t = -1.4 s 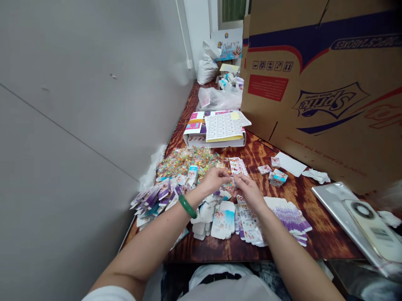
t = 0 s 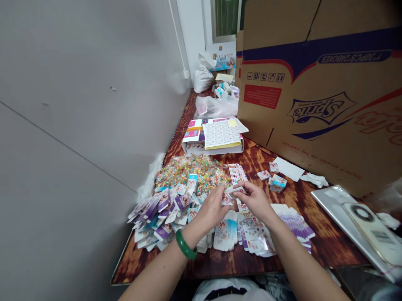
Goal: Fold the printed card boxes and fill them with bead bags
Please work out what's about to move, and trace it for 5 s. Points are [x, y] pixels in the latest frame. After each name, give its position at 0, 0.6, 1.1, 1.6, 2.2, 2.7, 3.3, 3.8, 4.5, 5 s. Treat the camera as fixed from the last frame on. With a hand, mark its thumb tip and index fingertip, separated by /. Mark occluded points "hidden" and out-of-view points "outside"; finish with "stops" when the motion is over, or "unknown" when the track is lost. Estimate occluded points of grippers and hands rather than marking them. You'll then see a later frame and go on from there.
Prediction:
purple printed card box: [227, 196] [228, 203] [224, 201] [221, 201] [221, 200] [217, 201] [217, 198] [218, 198] [280, 176] [278, 176]
nail sticker sheet: hidden hidden hidden hidden hidden hidden hidden hidden [244, 197] [239, 187]
left hand: [232, 206]/[230, 189] [229, 203]/[231, 199] [228, 205]/[230, 200] [223, 193]/[228, 195] [226, 192]/[229, 194] [225, 195]/[227, 190] [228, 192]/[231, 187] [224, 189]/[228, 185] [214, 191]/[217, 190] [219, 193]/[222, 193]
right hand: [233, 192]/[235, 188] [230, 199]/[230, 200] [231, 200]/[227, 205] [231, 194]/[227, 199] [231, 194]/[231, 190] [228, 192]/[231, 193] [232, 190]/[233, 193] [232, 196]/[228, 190] [288, 171]/[291, 169] [240, 202]/[249, 192]

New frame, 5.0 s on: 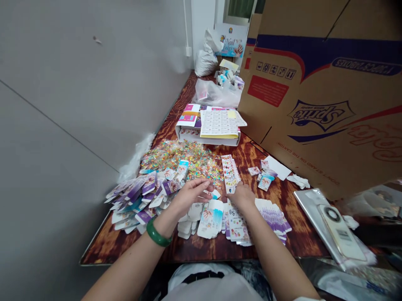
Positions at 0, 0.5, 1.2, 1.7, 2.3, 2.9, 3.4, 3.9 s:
nail sticker sheet: [231, 180] [234, 193] [234, 191] [236, 194] [226, 189] [225, 179] [228, 167] [247, 174]
left hand: [211, 183]/[213, 184] [217, 185]/[220, 188] [217, 188]/[219, 190] [228, 181]/[230, 179] [227, 182]/[223, 188] [220, 179]/[219, 182] [223, 164]/[226, 163] unknown
right hand: [228, 195]/[238, 186] [244, 188]/[242, 189] [240, 187]/[241, 184] [243, 176]/[244, 168] [248, 164]/[249, 164] [231, 172]/[230, 178] [231, 165]/[232, 169] [242, 175]/[243, 178]

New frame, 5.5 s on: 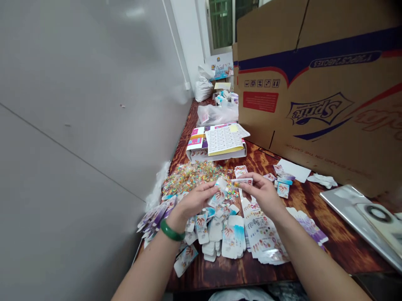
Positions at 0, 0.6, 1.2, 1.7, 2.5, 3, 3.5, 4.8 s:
nail sticker sheet: [242, 181] [236, 198] hidden hidden hidden hidden hidden hidden
small bead bag: [234, 186] [232, 205] hidden hidden hidden hidden hidden hidden
blue printed card box: hidden [222, 210] [220, 208] [223, 210] [231, 206] [228, 205] [227, 203] [231, 204]
right hand: [239, 185]/[238, 181] [233, 201]/[231, 198] [228, 207]/[231, 210] [232, 205]/[231, 203] [234, 206]/[233, 200] [230, 201]/[232, 199] [233, 202]/[232, 203] [237, 202]/[231, 198]

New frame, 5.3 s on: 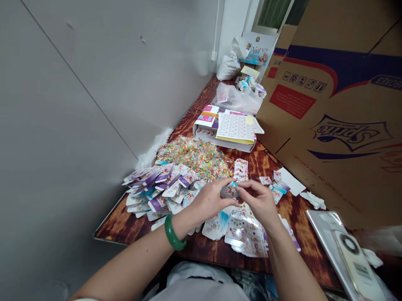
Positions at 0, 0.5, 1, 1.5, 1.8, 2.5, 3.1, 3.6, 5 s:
blue printed card box: [230, 190] [231, 188] [233, 185] [235, 184] [234, 184] [232, 180] [233, 188] [234, 189] [227, 190]
left hand: [238, 202]/[237, 182] [230, 197]/[235, 175] [233, 193]/[234, 169] [236, 188]/[239, 179] [236, 188]/[240, 181] [231, 189]/[236, 178] [229, 195]/[238, 183] [231, 198]/[239, 191] [227, 189]/[230, 188]
right hand: [237, 189]/[236, 188] [235, 189]/[237, 190] [238, 187]/[234, 187] [242, 190]/[240, 186] [243, 185]/[242, 187] [239, 187]/[237, 179] [237, 191]/[233, 186] [239, 192]/[232, 188] [234, 194]/[232, 197]

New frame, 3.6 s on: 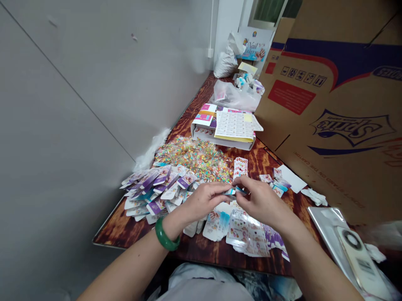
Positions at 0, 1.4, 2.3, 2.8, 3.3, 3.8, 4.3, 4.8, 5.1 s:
blue printed card box: [233, 192] [228, 192] [278, 188] [276, 197] stops
nail sticker sheet: hidden hidden [244, 195] [244, 195] [244, 195] [243, 198] [257, 199] hidden hidden
left hand: [230, 199]/[239, 192] [227, 190]/[229, 188] [218, 184]/[220, 179] [214, 184]/[215, 180] [201, 177]/[203, 174] [206, 181]/[208, 179] [224, 190]/[226, 186] [249, 184]/[249, 164] [237, 184]/[232, 189]
right hand: [238, 193]/[232, 188] [233, 195]/[232, 198] [283, 185]/[282, 182] [220, 217]/[222, 198] unknown

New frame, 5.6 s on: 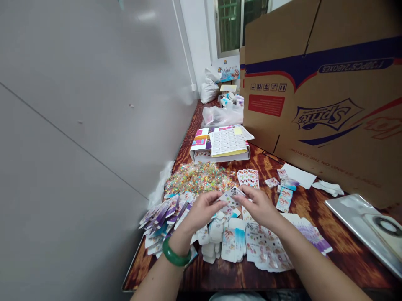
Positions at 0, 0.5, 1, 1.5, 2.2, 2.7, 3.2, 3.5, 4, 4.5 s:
nail sticker sheet: [231, 200] [229, 202] [246, 197] [242, 199] [239, 194] [236, 194] [247, 196] [247, 199] [222, 210] hidden
small bead bag: hidden hidden hidden [207, 183] [219, 179] [230, 194] [247, 196] [251, 198] hidden hidden
blue printed card box: hidden hidden hidden hidden hidden hidden [223, 211] [228, 196] [228, 211] [231, 219]
left hand: [229, 203]/[228, 199] [229, 197]/[229, 201] [212, 187]/[213, 184] [208, 192]/[208, 186] [218, 180]/[216, 182] [231, 191]/[229, 194] [217, 214]/[223, 210] [228, 207]/[226, 196] [224, 200]/[230, 205] [231, 204]/[234, 210]
right hand: [235, 195]/[236, 200] [228, 198]/[229, 201] [247, 199]/[248, 203] [245, 200]/[246, 202] [240, 191]/[240, 189] [233, 194]/[230, 189] [246, 192]/[247, 190] [251, 194]/[250, 189] [236, 203]/[238, 198] [235, 218]/[240, 228]

